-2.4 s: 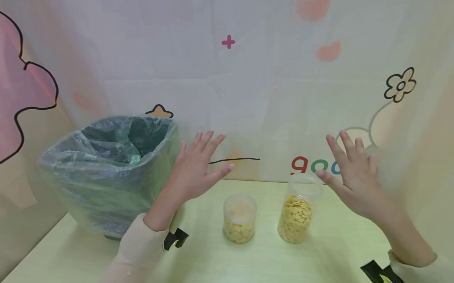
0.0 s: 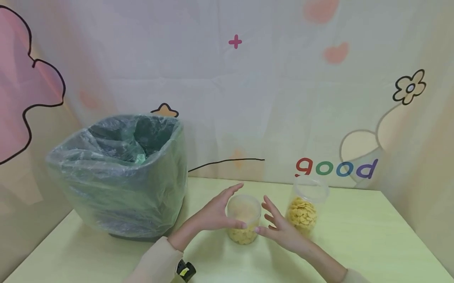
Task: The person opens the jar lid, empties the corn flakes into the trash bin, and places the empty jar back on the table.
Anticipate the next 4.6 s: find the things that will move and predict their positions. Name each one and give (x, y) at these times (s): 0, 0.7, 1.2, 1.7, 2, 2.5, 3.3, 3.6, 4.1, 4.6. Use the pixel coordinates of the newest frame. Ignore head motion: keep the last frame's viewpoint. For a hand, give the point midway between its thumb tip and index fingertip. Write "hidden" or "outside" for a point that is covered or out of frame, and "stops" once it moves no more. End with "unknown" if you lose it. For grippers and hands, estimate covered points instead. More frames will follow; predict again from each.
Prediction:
short clear jar of corn flakes: (243, 226) (244, 225) (244, 226) (249, 227) (251, 227) (253, 226) (257, 232) (257, 235) stops
round translucent jar lid: (244, 208) (245, 208) (246, 209) (249, 208) (247, 207) (245, 209) (246, 215) (244, 218) (243, 219) (243, 222)
left hand: (246, 199) (249, 201) (250, 201) (251, 201) (250, 201) (247, 202) (245, 208) (248, 210) (248, 211) (247, 214)
right hand: (260, 206) (253, 210) (252, 211) (253, 214) (253, 215) (254, 216) (257, 222) (257, 226) stops

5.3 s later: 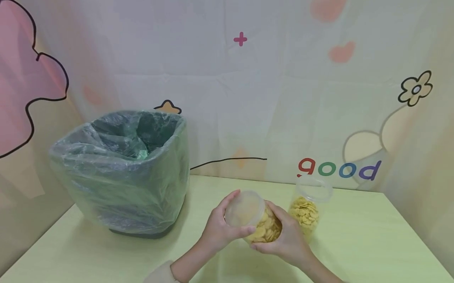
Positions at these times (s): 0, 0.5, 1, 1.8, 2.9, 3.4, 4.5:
short clear jar of corn flakes: (260, 223) (259, 226) (260, 231) (259, 232) (261, 226) (259, 231) (258, 233)

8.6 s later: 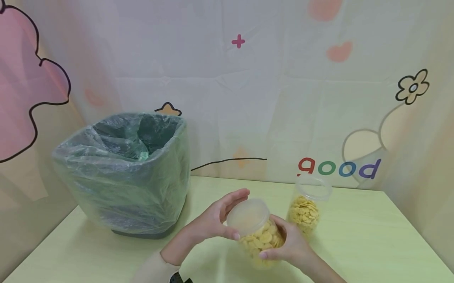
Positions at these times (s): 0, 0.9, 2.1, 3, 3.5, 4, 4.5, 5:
left hand: (246, 204) (250, 208) (248, 202) (250, 214) (251, 206) (252, 205) (251, 204) (247, 202)

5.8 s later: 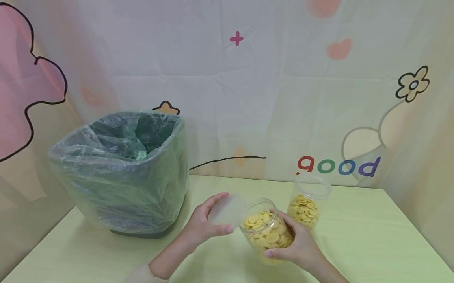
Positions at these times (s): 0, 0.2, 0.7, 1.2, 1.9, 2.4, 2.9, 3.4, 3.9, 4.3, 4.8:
short clear jar of corn flakes: (267, 231) (269, 232) (272, 232) (271, 232) (271, 232) (270, 232) (270, 233) (269, 234) (270, 233) (269, 228) (266, 220)
round translucent jar lid: (228, 211) (223, 215) (221, 223) (223, 232) (224, 242) (224, 250) (227, 252) stops
left hand: (234, 204) (229, 207) (228, 215) (231, 224) (232, 232) (232, 239) (233, 242) (233, 244) (233, 241) (232, 236) (228, 222)

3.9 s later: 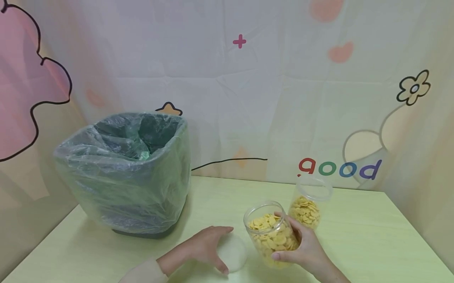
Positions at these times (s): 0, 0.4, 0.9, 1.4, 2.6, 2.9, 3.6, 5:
short clear jar of corn flakes: (272, 234) (270, 229) (267, 221) (265, 213) (253, 180) (247, 170) (227, 149) (198, 126)
left hand: (234, 241) (233, 237) (230, 223) (225, 211) (187, 176) (169, 166) (124, 143) (84, 130)
right hand: (273, 224) (271, 220) (268, 214) (267, 206) (255, 174) (249, 167) (231, 148) (203, 126)

